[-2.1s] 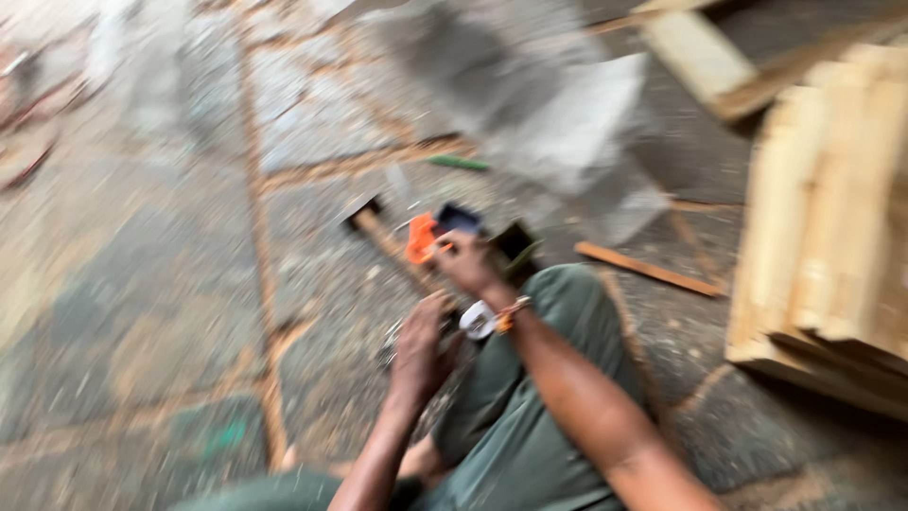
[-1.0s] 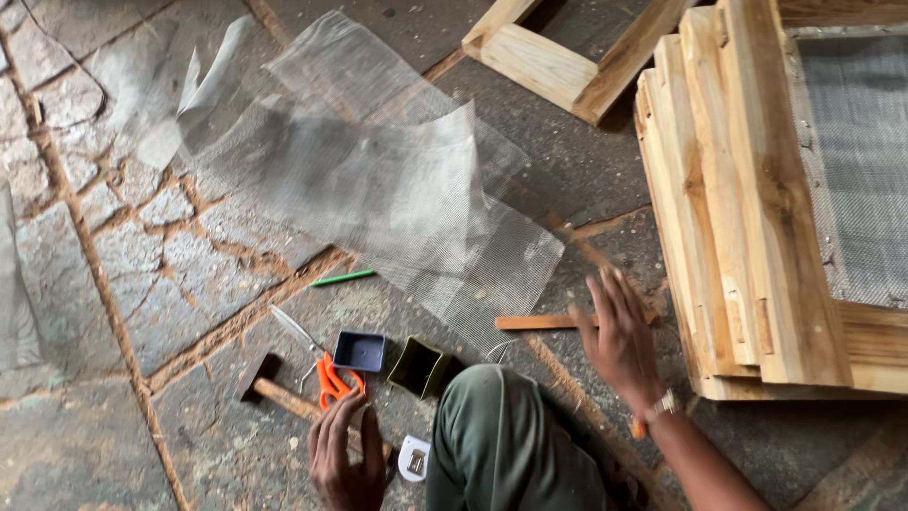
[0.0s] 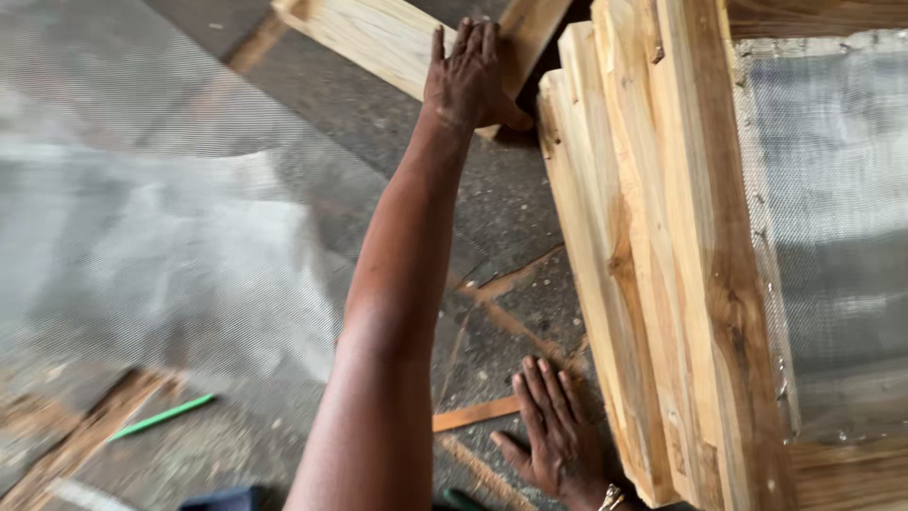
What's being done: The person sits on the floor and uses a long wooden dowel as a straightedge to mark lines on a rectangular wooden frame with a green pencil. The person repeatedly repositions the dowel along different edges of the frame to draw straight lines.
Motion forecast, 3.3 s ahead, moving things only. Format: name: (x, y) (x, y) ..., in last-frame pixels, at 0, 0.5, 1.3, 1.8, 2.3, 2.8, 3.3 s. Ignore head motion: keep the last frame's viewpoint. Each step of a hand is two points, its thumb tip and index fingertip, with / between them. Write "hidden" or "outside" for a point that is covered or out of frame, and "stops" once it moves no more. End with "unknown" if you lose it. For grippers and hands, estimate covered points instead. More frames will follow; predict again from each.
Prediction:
rectangular wooden frame: (433, 35) (367, 12) (276, 325) (388, 395) hidden hidden outside
left hand: (516, 132)/(480, 15) (446, 75)/outside outside/(136, 311) outside unknown
right hand: (498, 432)/(521, 371) (512, 437)/(529, 377) (514, 394)/(526, 339) (604, 209)/(502, 146) outside unknown

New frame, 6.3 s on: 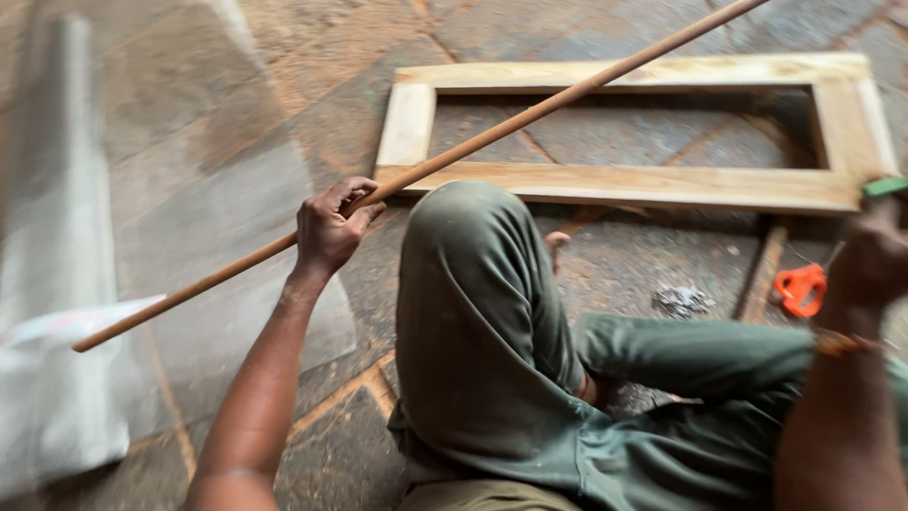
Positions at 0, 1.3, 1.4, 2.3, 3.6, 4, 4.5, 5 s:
long wooden dowel: (433, 165) (540, 120) (572, 114) (616, 134) (641, 106) (654, 115) (652, 135) (618, 121)
green pencil: hidden (725, 98) (725, 99) (732, 115) (726, 96) (731, 96) (733, 99) (715, 122)
left hand: (382, 203)/(372, 183) (402, 179)/(408, 169) (405, 177)/(413, 168) (391, 175)/(405, 173) (429, 178)/(437, 171) (431, 184)/(434, 177) (413, 198)/(411, 191) (436, 174)/(440, 170)

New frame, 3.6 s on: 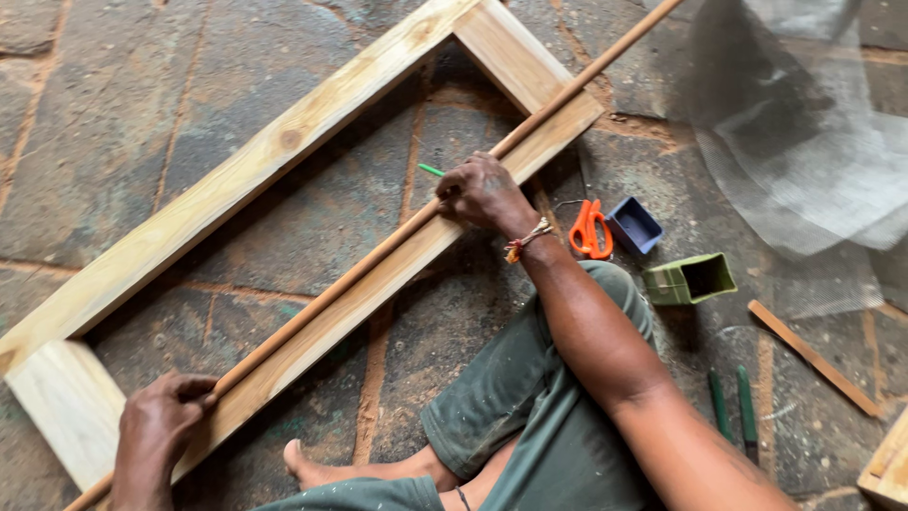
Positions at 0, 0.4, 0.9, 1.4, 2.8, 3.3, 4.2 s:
long wooden dowel: (369, 263) (381, 252) (389, 249) (374, 279) (330, 330) (306, 350) (315, 348)
green pencil: (436, 172) (436, 170) (437, 172) (453, 190) (332, 298) stops
left hand: (207, 410)/(210, 387) (216, 403)/(213, 386) (210, 416)/(201, 404) (212, 390)/(213, 379) (197, 389)/(196, 385) (180, 401)/(185, 411) (228, 392)/(215, 393)
right hand: (439, 208)/(443, 195) (438, 209)/(442, 197) (439, 212)/(443, 201) (478, 221)/(474, 210) (340, 321)/(342, 315) stops

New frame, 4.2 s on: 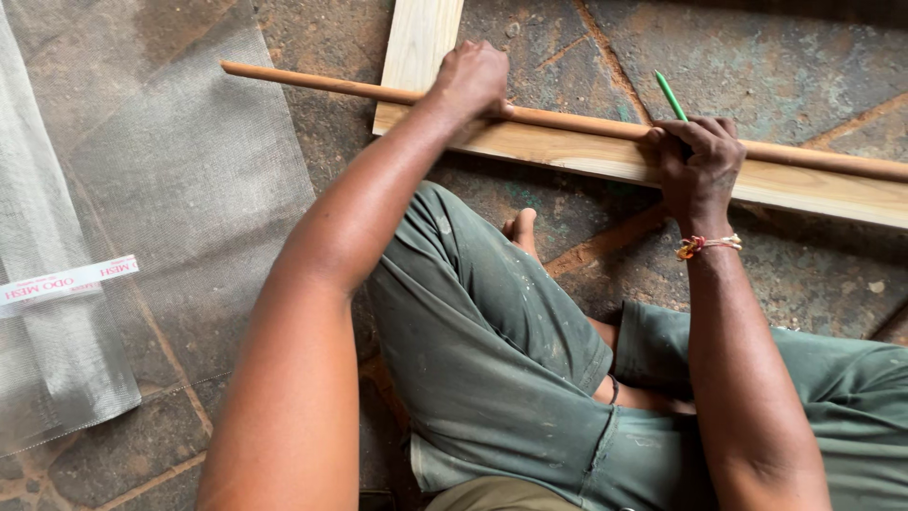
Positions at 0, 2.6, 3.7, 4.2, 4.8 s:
long wooden dowel: (596, 126) hidden hidden hidden (626, 105)
green pencil: (672, 101) hidden hidden (617, 114) (781, 140)
right hand: (660, 130)/(662, 126) (597, 116)/(604, 120) (463, 119)/(475, 117) (613, 118)/(613, 123) (769, 141)/(767, 147)

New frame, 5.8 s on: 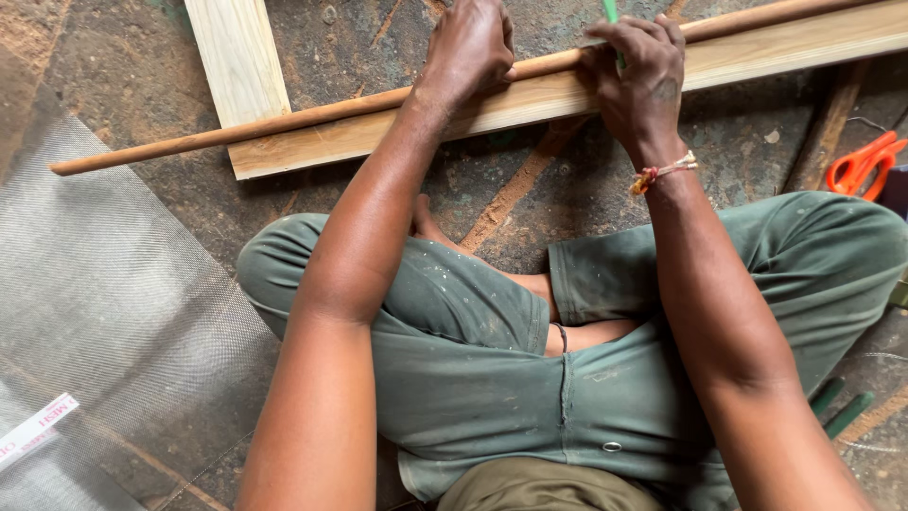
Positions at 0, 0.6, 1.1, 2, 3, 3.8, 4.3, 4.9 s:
long wooden dowel: (539, 67) (526, 60) (517, 60) (516, 56) (616, 5) outside outside outside
green pencil: (613, 21) (532, 85) (601, 56) (688, 30) outside outside outside (724, 84)
left hand: (489, 48)/(498, 49) (511, 35)/(503, 39) (483, 41)/(488, 44) (472, 38)/(474, 44) (499, 47)/(489, 23) outside outside outside
right hand: (593, 45)/(593, 33) (521, 81)/(516, 72) (596, 44)/(588, 47) (680, 15)/(668, 27) outside (737, 6)/outside (716, 9)/(718, 7) (691, 123)/(703, 109)

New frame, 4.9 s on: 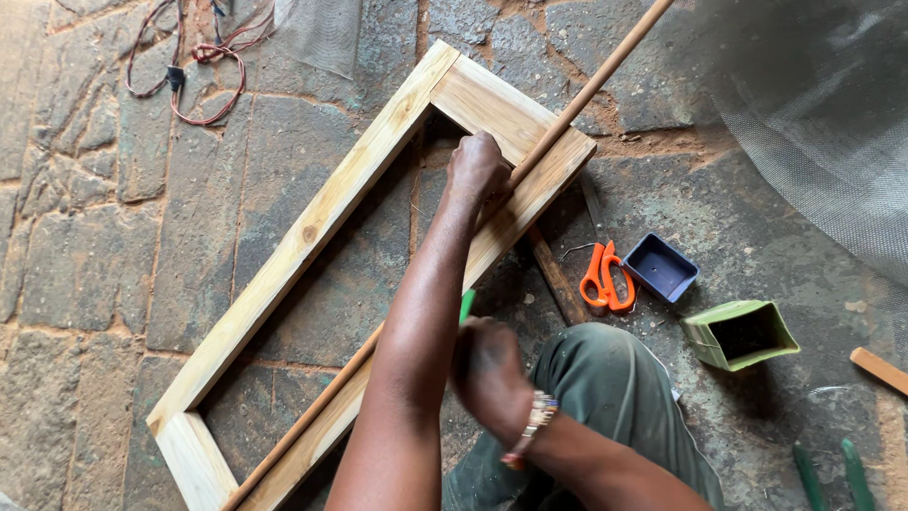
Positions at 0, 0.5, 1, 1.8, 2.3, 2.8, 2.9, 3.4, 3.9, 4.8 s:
long wooden dowel: (447, 251) (431, 274) (423, 284) (420, 288) (417, 290) (413, 268) (402, 254) (234, 345) outside (402, 399)
green pencil: (465, 308) (566, 158) (555, 169) (516, 216) (527, 200) (616, 150) (615, 139) (625, 130) (602, 152) (382, 370)
left hand: (488, 167)/(494, 170) (501, 160)/(503, 162) (498, 160)/(504, 161) (504, 168)/(503, 166) (505, 170)/(502, 171) (487, 169)/(487, 168) (467, 167)/(466, 166) (263, 293)/(257, 280) outside (547, 256)/(528, 225)
right hand: (460, 343)/(463, 329) (563, 160)/(562, 154) (542, 165)/(548, 157) (511, 213)/(511, 215) (521, 197)/(521, 201) (581, 164)/(593, 144) (575, 161)/(597, 128) (596, 166)/(614, 120) (579, 176)/(587, 157) (402, 389)/(399, 365)

